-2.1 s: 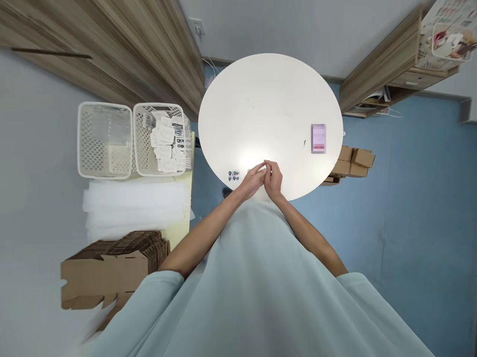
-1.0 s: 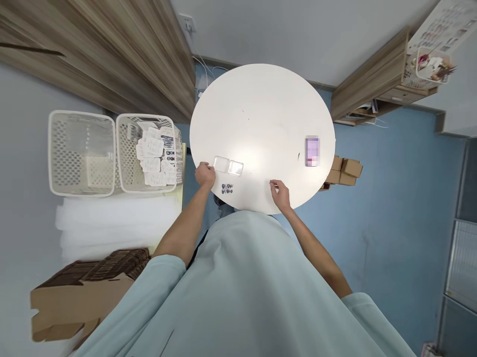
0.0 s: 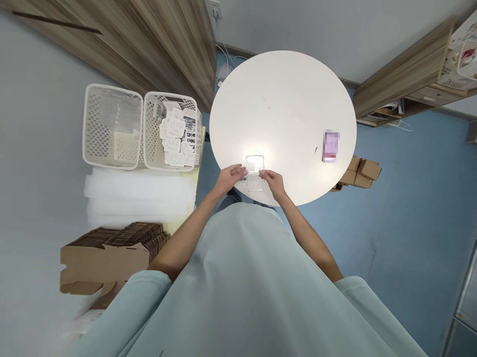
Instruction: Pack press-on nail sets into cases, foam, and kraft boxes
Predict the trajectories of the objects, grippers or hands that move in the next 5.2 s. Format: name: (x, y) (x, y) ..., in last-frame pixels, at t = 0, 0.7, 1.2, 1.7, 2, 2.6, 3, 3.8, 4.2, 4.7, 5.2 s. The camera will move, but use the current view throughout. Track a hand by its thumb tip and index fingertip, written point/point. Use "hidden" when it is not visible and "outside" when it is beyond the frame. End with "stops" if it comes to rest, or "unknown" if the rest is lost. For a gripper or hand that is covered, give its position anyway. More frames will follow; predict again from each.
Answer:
clear plastic hinged case: (255, 174) (208, 179) (227, 178) (266, 176) (276, 177) (278, 182) (279, 185) (255, 182) (236, 178) stops
card of dark press-on nails: (242, 176) (242, 176) (249, 171) (266, 185) (274, 186) (276, 192) (279, 185) (255, 182) (236, 178) stops
left hand: (249, 171)/(244, 164) (201, 180)/(202, 174) (220, 177)/(222, 172) (262, 177)/(262, 173) (274, 178)/(273, 173) (276, 182)/(273, 176) (274, 175)/(274, 173) (251, 187)/(245, 179) (234, 183)/(229, 179) (233, 182)/(232, 177) (176, 201)/(176, 196)
right hand: (260, 170)/(259, 174) (241, 179)/(244, 172) (252, 172)/(257, 170) (272, 184)/(272, 181) (280, 186)/(278, 182) (297, 162)/(289, 168) (291, 193)/(290, 184) (261, 189)/(262, 193) (238, 183)/(243, 190) (240, 182)/(242, 184) (189, 190)/(192, 187)

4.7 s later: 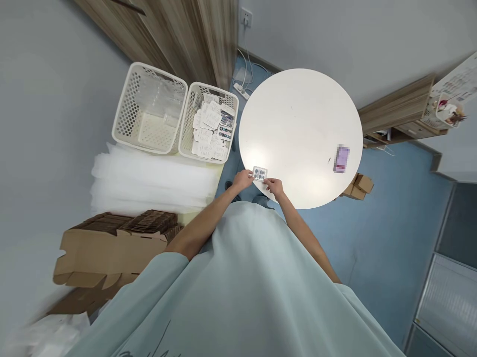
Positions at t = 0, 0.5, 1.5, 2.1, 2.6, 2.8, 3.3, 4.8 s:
white foam sheet: hidden hidden (136, 179) (157, 189) (287, 174) (305, 178) (301, 178) (283, 160)
left hand: (257, 179)/(255, 174) (207, 191)/(205, 186) (176, 206)/(176, 200) (180, 183)/(188, 187) (295, 184)/(284, 185) (310, 188)/(304, 185) (310, 172)/(305, 178) (268, 167)/(264, 161)
right hand: (264, 179)/(264, 182) (222, 180)/(223, 179) (181, 185)/(187, 186) (200, 186)/(206, 187) (296, 177)/(291, 175) (311, 178)/(307, 179) (303, 174)/(302, 175) (301, 167)/(302, 169)

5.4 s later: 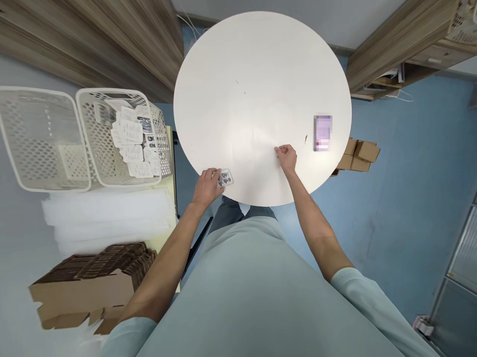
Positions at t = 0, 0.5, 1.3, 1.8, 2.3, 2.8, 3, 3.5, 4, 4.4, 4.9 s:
clear plastic hinged case: (225, 178) (250, 177) (252, 180) (251, 178) (245, 180) (247, 179) (246, 179) (247, 179) hidden hidden hidden
card of dark press-on nails: (225, 178) (250, 177) (252, 180) (251, 178) (245, 179) (247, 179) (246, 179) (247, 179) hidden hidden hidden
white foam sheet: (252, 154) (255, 147) (258, 149) (259, 145) (249, 140) (249, 143) (249, 144) (249, 144) (253, 150) (249, 155) (245, 154)
left hand: (223, 186)/(223, 170) (244, 184)/(251, 171) (246, 188)/(253, 173) (247, 186)/(252, 170) (242, 179)/(240, 180) (238, 177)/(237, 179) (238, 177)/(237, 180) (239, 180)/(243, 175) (248, 196)/(255, 184) (248, 197)/(256, 186) (251, 193)/(248, 177)
right hand: (276, 148)/(279, 149) (273, 166)/(277, 164) (274, 180)/(276, 181) (269, 186)/(268, 187) (240, 186)/(238, 187) (253, 182)/(256, 179) (252, 180)/(255, 180) (251, 179)/(254, 181) (255, 183)/(258, 187) (266, 194)/(256, 183) (260, 187)/(257, 180)

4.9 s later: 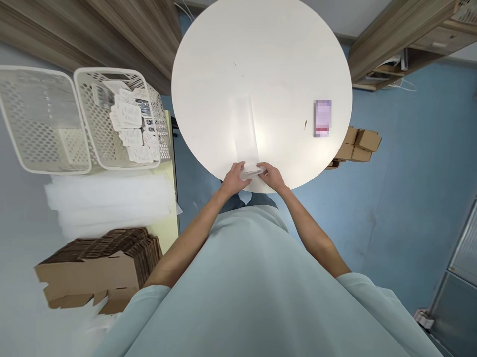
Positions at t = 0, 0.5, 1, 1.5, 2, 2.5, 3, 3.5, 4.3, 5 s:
white foam sheet: (244, 139) (245, 134) (245, 131) (247, 148) (247, 142) (248, 138) (247, 156) (247, 155) (246, 153) (246, 163)
left hand: (249, 179)/(247, 163) (244, 162)/(235, 155) (245, 161)/(252, 151) (251, 182)/(249, 166) (243, 162)/(240, 165) (244, 155)/(247, 143) (248, 180)/(248, 164) (245, 167)/(244, 164) (244, 161)/(249, 155) (246, 165)/(245, 162)
right hand: (259, 173)/(255, 166) (256, 161)/(258, 160) (255, 162)/(250, 155) (255, 180)/(251, 169) (254, 160)/(254, 163) (255, 153)/(249, 149) (253, 178)/(248, 166) (253, 166)/(251, 160) (250, 167)/(245, 153) (251, 164)/(249, 160)

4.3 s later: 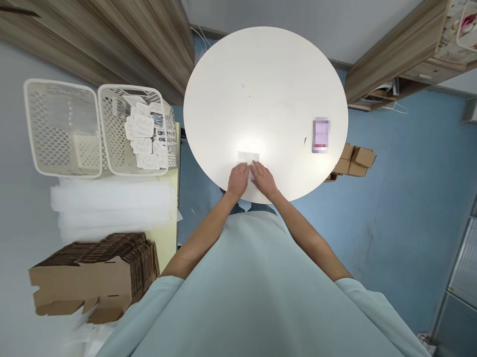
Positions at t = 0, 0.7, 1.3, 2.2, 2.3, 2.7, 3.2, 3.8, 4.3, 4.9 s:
white foam sheet: (248, 165) (248, 174) (247, 169) (219, 169) stops
kraft cardboard box: (82, 286) (82, 286) (82, 286) (82, 286) (82, 286) (82, 286) (82, 286) (75, 297) (79, 297) outside
left hand: (247, 172)/(252, 167) (249, 176)/(247, 173) (244, 172)/(232, 164) (204, 177)/(200, 172) (202, 182)/(197, 177) (184, 231)/(175, 231) (127, 281)/(118, 281) (111, 289)/(124, 277) (120, 290)/(130, 279) outside
right hand: (252, 178)/(248, 165) (253, 176)/(251, 172) (253, 172)/(254, 167) (228, 180)/(232, 175) (228, 180)/(232, 176) (220, 197)/(222, 191) (192, 223)/(200, 210) (123, 294)/(124, 283) (142, 285)/(141, 280) (106, 311)/(108, 305)

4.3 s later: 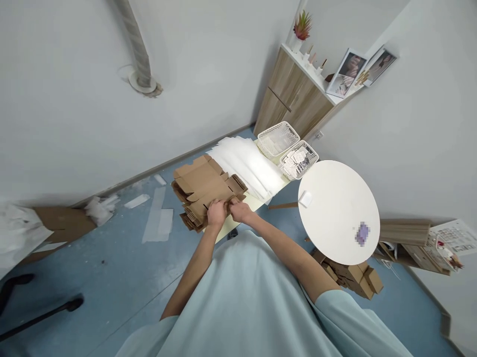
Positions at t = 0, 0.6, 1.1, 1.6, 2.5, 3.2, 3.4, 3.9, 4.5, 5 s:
kraft cardboard box: (203, 185) (226, 176) (324, 194) (344, 212) (332, 212) stops
left hand: (225, 204)/(228, 205) (233, 190)/(242, 179) (309, 211)/(330, 212) (331, 225)/(340, 228) (315, 221)/(319, 219) (321, 216)/(322, 208) (323, 215)/(322, 211) (320, 211)/(317, 208) (322, 216)/(322, 216) (323, 216)/(323, 216)
right hand: (234, 214)/(230, 211) (244, 204)/(241, 202) (346, 214)/(342, 215) (360, 232)/(353, 233) (345, 221)/(344, 218) (330, 232)/(341, 217) (330, 232)/(340, 217) (332, 230)/(338, 218) (330, 232)/(337, 217) (348, 235)/(346, 235)

